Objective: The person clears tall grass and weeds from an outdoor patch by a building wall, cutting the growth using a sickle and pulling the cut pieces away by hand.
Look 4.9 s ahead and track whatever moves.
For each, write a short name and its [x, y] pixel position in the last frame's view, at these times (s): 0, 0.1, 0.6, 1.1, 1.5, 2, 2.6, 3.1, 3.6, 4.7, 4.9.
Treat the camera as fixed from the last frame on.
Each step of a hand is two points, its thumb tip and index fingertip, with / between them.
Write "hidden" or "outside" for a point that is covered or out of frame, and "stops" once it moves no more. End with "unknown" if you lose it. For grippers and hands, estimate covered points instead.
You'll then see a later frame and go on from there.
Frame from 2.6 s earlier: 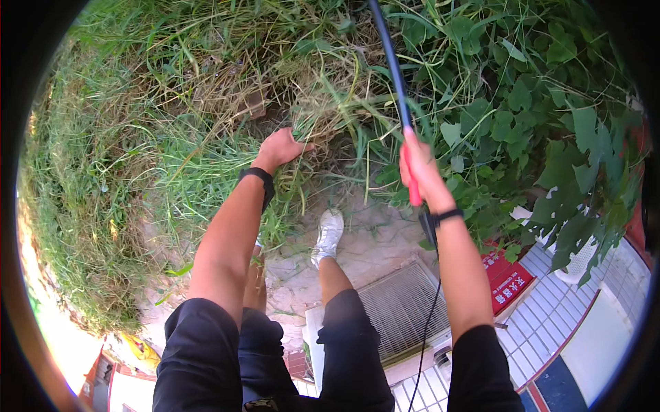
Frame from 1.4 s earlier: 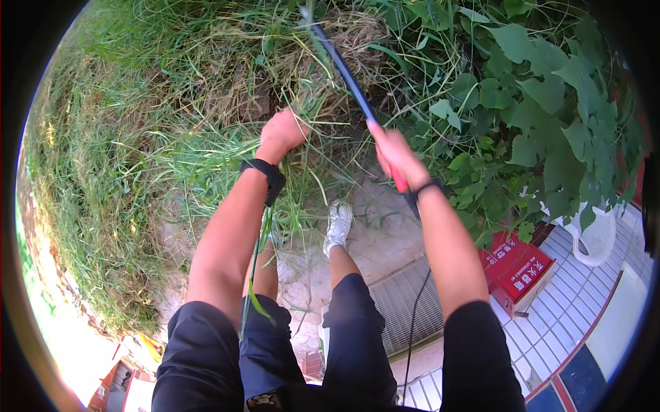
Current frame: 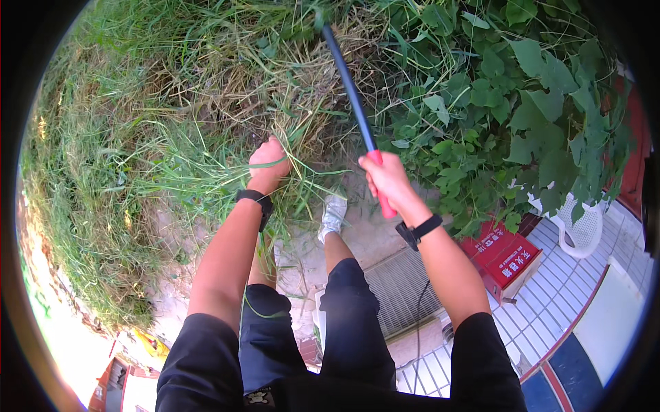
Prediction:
sickle with black shaft and red grip: [356, 105] [357, 92] [384, 93] [311, 278] [300, 153] [317, 295] [290, 220] [328, 299] [313, 264] [188, 310] [249, 300]
bunch of green and dry grass: [276, 149] [276, 149] [279, 147] [220, 160] [213, 161] [212, 183] [206, 185] [168, 209] [69, 264] hidden hidden
left hand: [286, 154]/[271, 149] [283, 153]/[273, 149] [288, 147]/[276, 142] [217, 164]/[216, 159] [216, 170]/[215, 160] [209, 189]/[208, 176] [204, 195]/[203, 185] [154, 234]/[148, 220] [64, 282]/[56, 267] unknown
right hand: [361, 164]/[366, 169] [364, 151]/[368, 156] [383, 147]/[388, 158] [313, 345]/[316, 349] [293, 215]/[297, 223] [317, 348]/[320, 352] [296, 270]/[300, 278] [319, 349]/[321, 354] [318, 324]/[318, 328] [223, 363]/[226, 366] [263, 343]/[266, 345]

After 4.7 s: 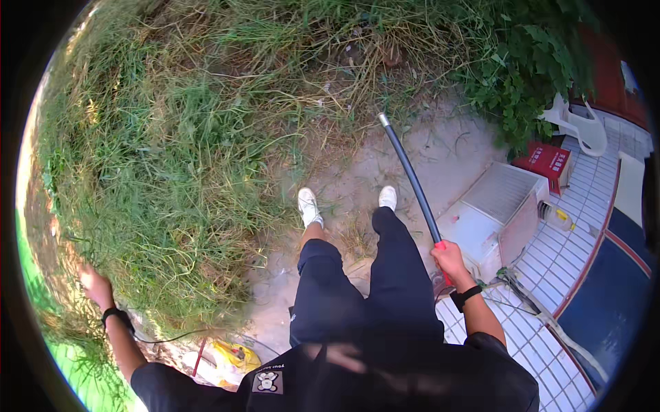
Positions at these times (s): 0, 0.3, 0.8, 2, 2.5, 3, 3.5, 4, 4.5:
sickle with black shaft and red grip: [416, 185] [443, 180] [433, 154] [426, 149] [426, 149] [424, 152] [448, 154] [471, 149] [467, 126]
left hand: [98, 279]/[85, 265] [214, 161]/[207, 158] [381, 195]/[383, 188] [395, 212]/[391, 211] [407, 255]/[408, 260] [365, 136]/[364, 136] [394, 133]/[389, 132] [419, 80]/[418, 78] [410, 42]/[422, 37]
right hand: [432, 251]/[435, 254] [446, 230]/[447, 234] [413, 194]/[414, 195] [419, 228]/[423, 234] [435, 272]/[430, 281] [402, 188]/[407, 191] [423, 201]/[425, 205] [434, 204]/[434, 208] [431, 194]/[431, 199]

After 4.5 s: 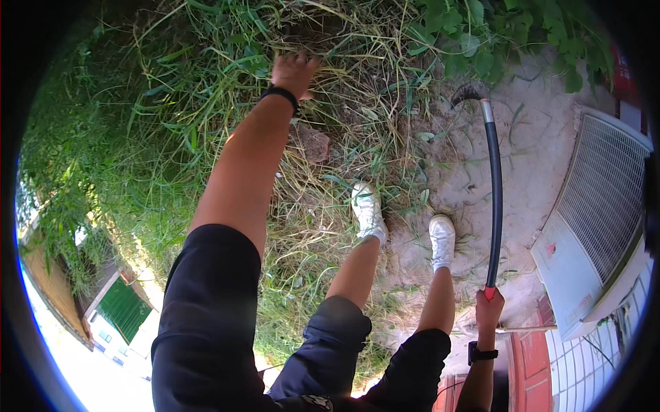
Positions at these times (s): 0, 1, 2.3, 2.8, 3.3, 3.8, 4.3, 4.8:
sickle with black shaft and red grip: [496, 191] [425, 108] [236, 11] [236, 30] [347, 154] [206, 45] [268, 41] [203, 41]
bunch of long green grass: hidden [218, 38] [204, 86] [196, 109] [208, 113] [198, 114] [208, 136] [223, 154]
left hand: [310, 88]/[315, 55] [250, 54]/[210, 46] [214, 96]/[209, 91] [205, 117]/[202, 113] [209, 119]/[207, 118] [204, 121]/[203, 120] [212, 155]/[206, 141] [237, 167]/[234, 162]
right hand: [481, 294]/[483, 298] [498, 283]/[505, 289] [277, 35]/[312, 46] [402, 113]/[433, 133] [512, 269]/[529, 270] [237, 62]/[274, 70] [503, 171]/[526, 185] [365, 117]/[397, 133]

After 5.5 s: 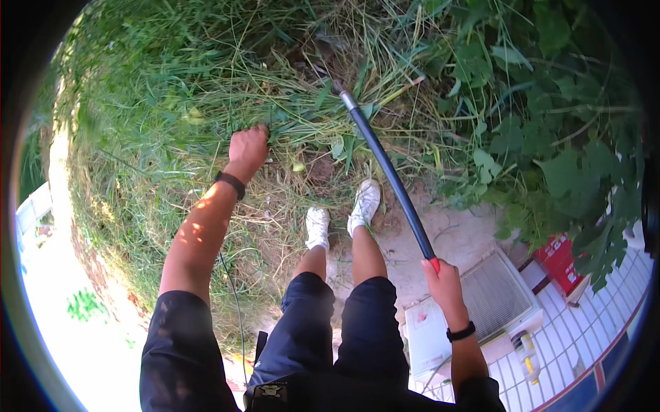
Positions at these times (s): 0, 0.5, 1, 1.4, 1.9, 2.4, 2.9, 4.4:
sickle with black shaft and red grip: [394, 177] [377, 236] [345, 352] [347, 406] [188, 411] [142, 404] [306, 395] [312, 227]
bunch of long green grass: [263, 132] [259, 156] [247, 271] [259, 337] [138, 346] [178, 365] hidden hidden
left hand: [258, 145]/[258, 139] [259, 178]/[252, 169] [233, 283]/[230, 279] [251, 343]/[249, 340] [152, 361]/[149, 360] [191, 372]/[181, 369] [187, 349]/[179, 342] [290, 157]/[287, 122]
right hand: [418, 260]/[426, 269] [388, 327]/[395, 334] [362, 398]/[372, 396] outside outside [173, 410]/[179, 405] [335, 411]/[344, 409] [291, 312]/[297, 316]

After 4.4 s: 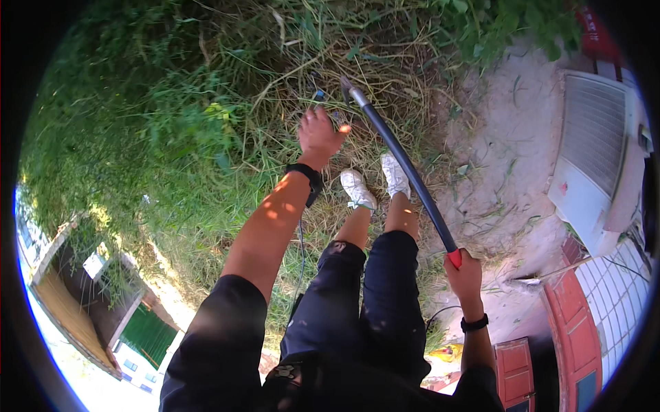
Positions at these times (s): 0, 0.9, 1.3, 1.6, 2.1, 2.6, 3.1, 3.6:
sickle with black shaft and red grip: [407, 167] [379, 154] [337, 93] [241, 73] [358, 131] [259, 76] [278, 118] [246, 72]
bunch of tall leafy weeds: [211, 118] [226, 128] [206, 137] [195, 145] [219, 135] [214, 152] [220, 150] [243, 137]
left hand: [341, 127]/[313, 107] [255, 140]/[253, 133] [222, 134]/[231, 137] [244, 131]/[251, 132] [226, 137]/[234, 142] [226, 151]/[233, 153] [227, 154]/[233, 155] [259, 160]/[255, 153]
right hand: [445, 258]/[453, 259] [438, 223]/[446, 223] [378, 141]/[387, 153] [292, 85]/[304, 95] [399, 187]/[409, 194] [272, 96]/[281, 105] [288, 141]/[299, 155] [256, 100]/[264, 116]

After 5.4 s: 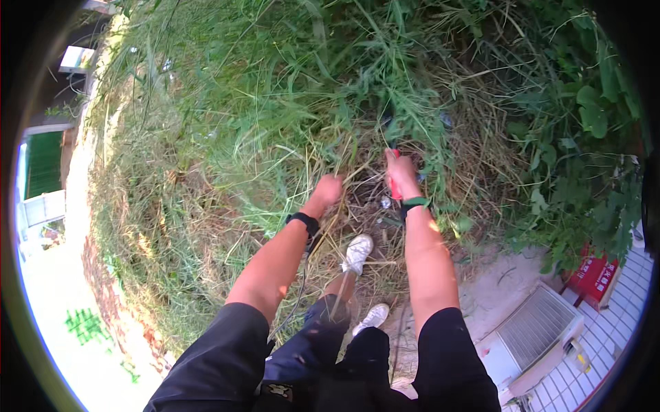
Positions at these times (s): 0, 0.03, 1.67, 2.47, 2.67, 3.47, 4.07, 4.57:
sickle with black shaft and red grip: [391, 132] [394, 132] [341, 347] [343, 379] [387, 351] [408, 308] [424, 342] [433, 358]
bunch of tall leafy weeds: [332, 160] [336, 160] [146, 354] hidden hidden hidden hidden hidden
left hand: [337, 185]/[336, 184] [339, 184]/[338, 183] [155, 361]/[155, 361] [173, 333]/[173, 329] [169, 325]/[170, 321] [162, 308]/[160, 301] [276, 141]/[277, 128] [324, 64]/[319, 74]
right hand: [387, 157]/[389, 177] [388, 158]/[391, 177] [374, 401]/[378, 406] outside [376, 404]/[383, 403] [384, 368]/[384, 371] [373, 397]/[371, 400] outside

